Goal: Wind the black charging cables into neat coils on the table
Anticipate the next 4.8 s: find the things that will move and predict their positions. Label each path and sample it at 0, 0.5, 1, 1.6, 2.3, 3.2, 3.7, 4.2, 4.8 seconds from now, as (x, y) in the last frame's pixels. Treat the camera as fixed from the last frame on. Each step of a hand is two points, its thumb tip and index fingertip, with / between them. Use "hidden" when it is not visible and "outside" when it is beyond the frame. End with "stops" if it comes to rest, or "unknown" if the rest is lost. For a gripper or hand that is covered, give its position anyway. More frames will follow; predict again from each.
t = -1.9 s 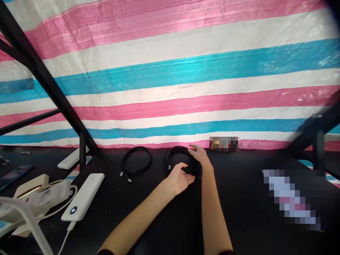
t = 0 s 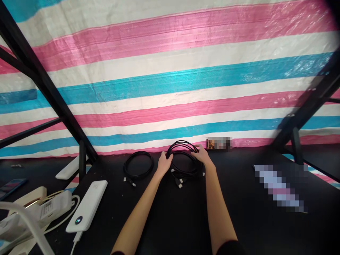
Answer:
black charging cable: (183, 154) (183, 153) (182, 161) (180, 159) (177, 159) (178, 158) (180, 161) stops
black charging cable: (139, 166) (139, 166) (139, 166) (139, 166) (139, 166) (139, 166) (139, 166) (140, 165) (162, 148)
left hand: (172, 154)/(169, 155) (172, 150)/(170, 148) (170, 160)/(165, 164) (169, 158)/(166, 156) (170, 155)/(171, 158) (175, 158)/(174, 160) (155, 153)/(149, 150) (130, 163)/(127, 163) (157, 136)/(154, 144)
right hand: (192, 153)/(193, 147) (192, 150)/(192, 149) (188, 156)/(189, 152) (175, 176)/(175, 170) (173, 162)/(172, 162) (173, 170)/(179, 171) (173, 167)/(178, 172) (172, 166)/(172, 162) (165, 147)/(158, 146)

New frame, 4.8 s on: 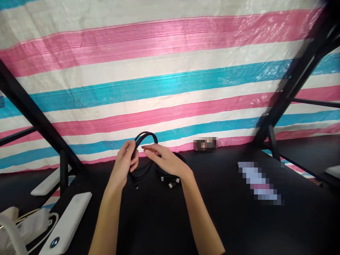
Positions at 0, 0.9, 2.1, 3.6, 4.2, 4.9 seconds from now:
black charging cable: (143, 154) (139, 150) (124, 161) (160, 154) (145, 165) (130, 161)
left hand: (138, 142)/(136, 150) (57, 148)/(63, 150) outside/(27, 155) (131, 148)/(136, 153) (151, 154)/(157, 150) (131, 150)/(126, 151)
right hand: (146, 152)/(141, 152) (170, 135)/(164, 140) (185, 138)/(181, 141) (178, 132)/(181, 131) (142, 147)/(139, 159) (150, 149)/(150, 143)

